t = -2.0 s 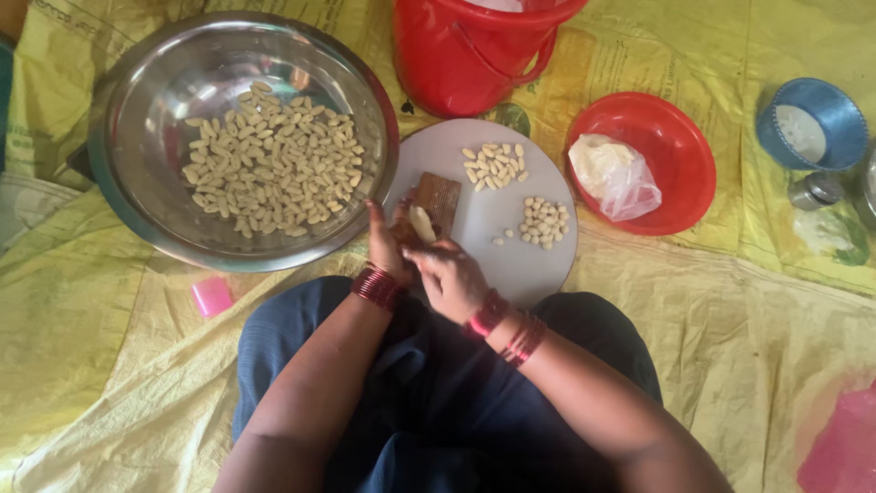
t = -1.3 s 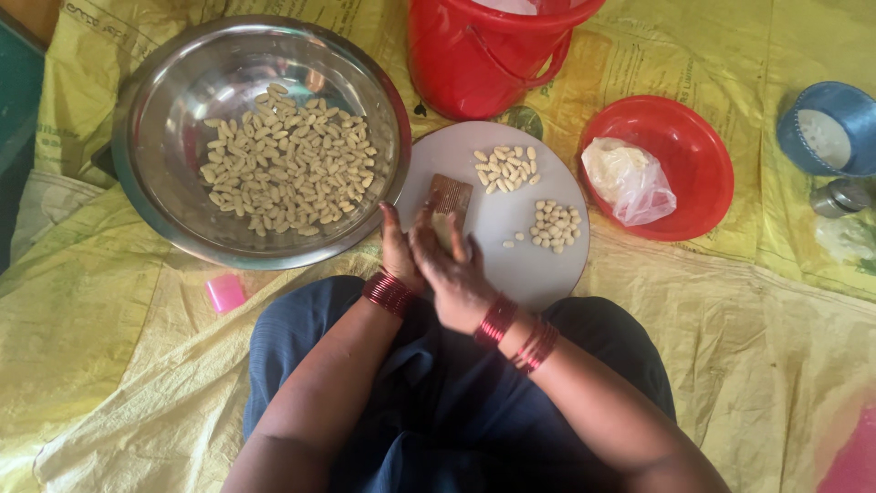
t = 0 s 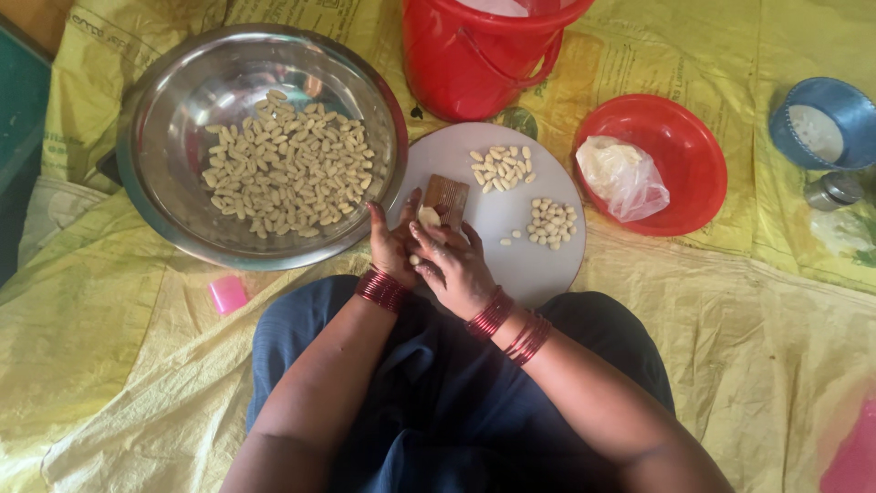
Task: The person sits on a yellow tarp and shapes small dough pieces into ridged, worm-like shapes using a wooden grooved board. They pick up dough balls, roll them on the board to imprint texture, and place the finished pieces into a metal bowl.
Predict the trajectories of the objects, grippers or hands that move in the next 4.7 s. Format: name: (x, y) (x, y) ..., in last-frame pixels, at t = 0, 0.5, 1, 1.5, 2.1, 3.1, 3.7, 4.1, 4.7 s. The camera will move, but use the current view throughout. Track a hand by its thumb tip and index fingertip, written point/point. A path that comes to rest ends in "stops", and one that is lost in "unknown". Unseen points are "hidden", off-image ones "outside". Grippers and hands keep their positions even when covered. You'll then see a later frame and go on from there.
pale dough roll: (430, 218) (432, 238) (430, 236) (419, 251) (434, 262) hidden (450, 249) (439, 248) (436, 228)
small dough pellet: (415, 259) (439, 248) (463, 237) (536, 220) hidden hidden hidden hidden hidden
small dough pellet: hidden hidden hidden hidden hidden hidden hidden (468, 233) (413, 243)
left hand: (367, 205)/(423, 193) (457, 240)/(455, 241) (450, 237)/(455, 244) (429, 227)/(434, 226) (450, 240)/(453, 243) (454, 231)/(463, 218) (456, 232)/(454, 254) (443, 221)/(461, 209) (369, 203)/(431, 189)
right hand: (420, 268)/(415, 223) (459, 246)/(458, 194) (461, 243)/(465, 202) (536, 216)/(541, 210) (489, 238)/(487, 228) (457, 258)/(456, 244) (475, 226)/(472, 218) (471, 235)/(479, 229) (436, 280)/(417, 233)

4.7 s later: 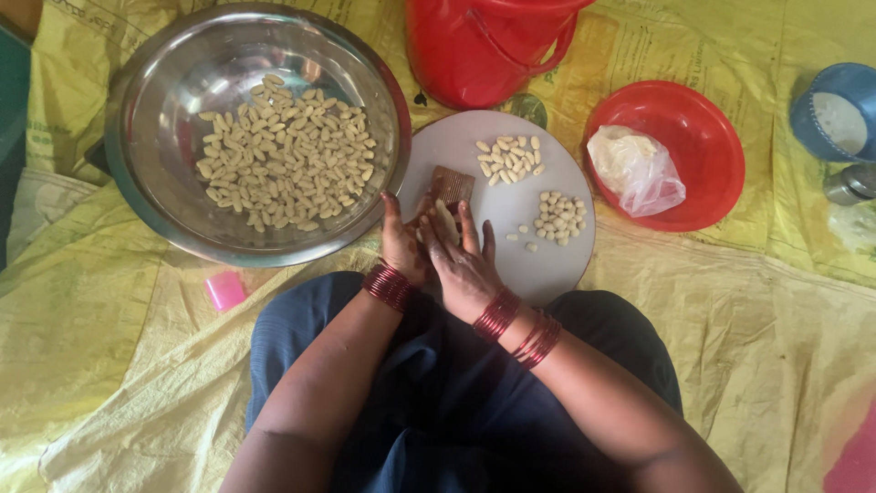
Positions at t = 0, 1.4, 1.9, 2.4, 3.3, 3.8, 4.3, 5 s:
pale dough roll: (445, 220) (432, 213) (436, 215) (449, 245) (467, 254) (443, 237) (419, 220) hidden
small dough pellet: (420, 236) (420, 243) (426, 262) (539, 234) hidden hidden hidden hidden
left hand: (376, 194)/(439, 180) (361, 198)/(421, 182) (366, 195)/(433, 180) (454, 231)/(463, 231) (473, 249)/(472, 254) (472, 256)/(481, 243) (358, 191)/(414, 181) (373, 197)/(420, 187)
right hand: (444, 274)/(425, 226) (452, 279)/(423, 228) (431, 272)/(424, 255) (535, 234)/(533, 230) (483, 247)/(483, 240) (492, 214)/(498, 196) (427, 265)/(411, 249) (447, 281)/(418, 225)

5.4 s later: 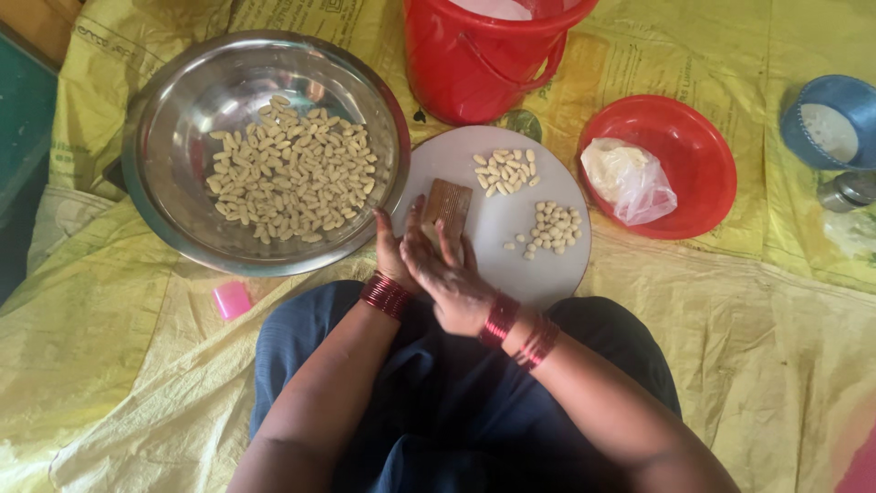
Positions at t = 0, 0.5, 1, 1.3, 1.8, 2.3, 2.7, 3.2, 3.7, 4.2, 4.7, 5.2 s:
pale dough roll: hidden (419, 228) (433, 248) (441, 260) (440, 262) (433, 255) (426, 250) (426, 252) (434, 257) (444, 261) (457, 256) (454, 264)
small dough pellet: hidden hidden (432, 259) (467, 239) (470, 239) (485, 227) (500, 226) (534, 235) hidden hidden hidden hidden
left hand: (366, 211)/(422, 199) (359, 208)/(415, 194) (386, 209)/(428, 204) (454, 228)/(459, 242) (463, 239)/(462, 246) (446, 228)/(453, 231) (436, 224)/(440, 223) (431, 221)/(440, 223) (438, 232)/(452, 224) (433, 222)/(453, 209) (461, 250)/(468, 224) (460, 250)/(470, 233)
right hand: (438, 289)/(406, 241) (446, 294)/(408, 253) (432, 265)/(427, 247) (465, 246)/(466, 219) (464, 245)/(463, 232) (483, 230)/(479, 226) (511, 221)/(508, 219) (528, 233)/(534, 230) (511, 239)/(511, 233) (455, 263)/(453, 235) (476, 243)/(473, 238) (468, 256)/(468, 244)

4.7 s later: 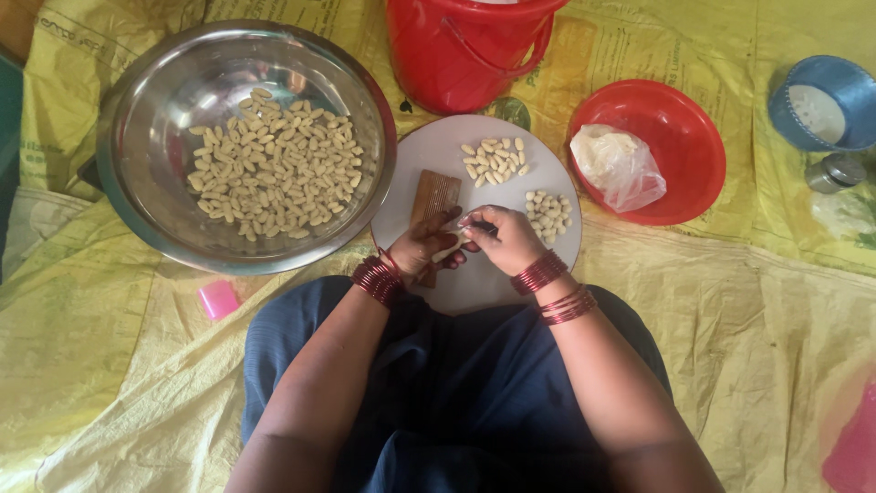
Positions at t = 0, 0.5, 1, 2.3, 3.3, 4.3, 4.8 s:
pale dough roll: (449, 246) (446, 254) (449, 250) (417, 221) hidden hidden hidden
small dough pellet: hidden hidden hidden hidden (409, 241) (442, 234) (459, 230)
left hand: (453, 240)/(459, 213) (452, 240)/(462, 222) (454, 245)/(469, 244) (341, 199)/(402, 181) (362, 197)/(418, 189) (359, 196)/(421, 181) (453, 230)/(455, 231)
right hand: (468, 233)/(465, 227) (460, 245)/(460, 234) (469, 228)/(469, 219) (430, 285)/(391, 247) (444, 268)/(414, 218) (414, 264)/(403, 240) (459, 240)/(456, 189)

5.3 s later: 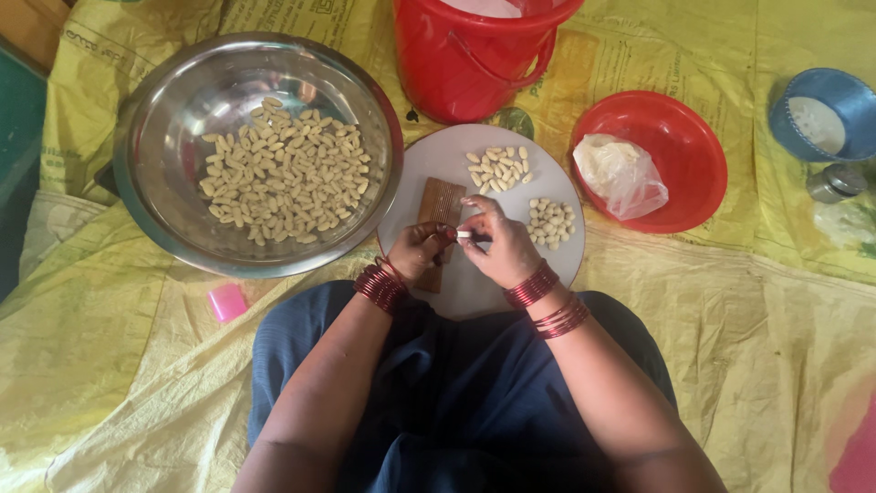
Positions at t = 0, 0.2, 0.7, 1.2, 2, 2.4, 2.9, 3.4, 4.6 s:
pale dough roll: hidden (435, 261) (421, 254) (428, 261) (422, 251) (431, 262) (442, 258) (452, 254) hidden
small dough pellet: (464, 234) (479, 224) (540, 200) (530, 235) hidden hidden hidden hidden hidden
left hand: (451, 235)/(456, 239) (452, 235)/(456, 237) (431, 229)/(437, 223) (437, 236)/(446, 237) (408, 211)/(425, 237) (401, 211)/(439, 205) (450, 230)/(461, 224) (438, 222)/(435, 225) (356, 211)/(418, 195)
right hand: (463, 242)/(466, 199) (480, 226)/(481, 203) (548, 201)/(552, 195) (533, 236)/(525, 231) (506, 228)/(499, 220) (447, 250)/(445, 234) (448, 260)/(450, 244) (464, 253)/(452, 251) (439, 295)/(407, 238)

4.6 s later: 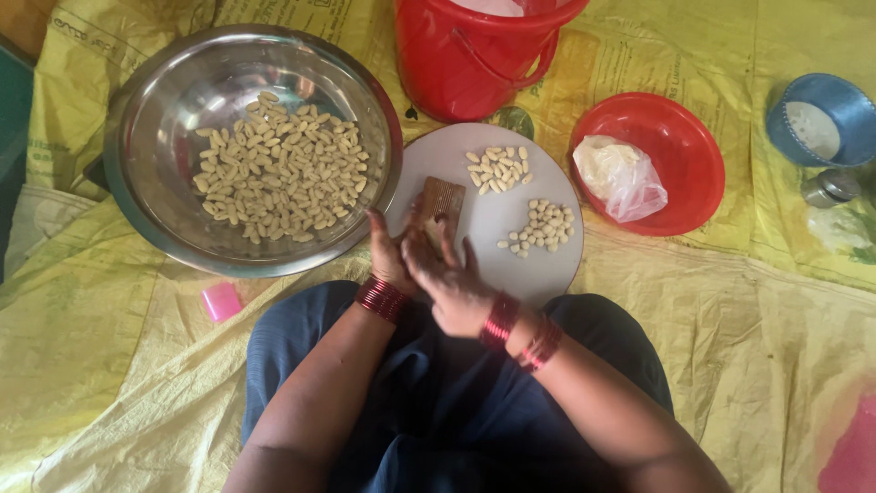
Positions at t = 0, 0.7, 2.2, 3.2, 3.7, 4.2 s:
small dough pellet: hidden (415, 252) (464, 235) (520, 220) (547, 239) hidden
left hand: (357, 211)/(419, 195) (368, 217)/(414, 208) (452, 233)/(457, 235) (430, 223)/(436, 219) (415, 215)/(424, 229) (427, 239)/(438, 232)
right hand: (440, 297)/(408, 239) (446, 283)/(419, 230) (463, 241)/(460, 204) (526, 210)/(519, 214) (543, 244)/(543, 239) (546, 238)/(541, 235)

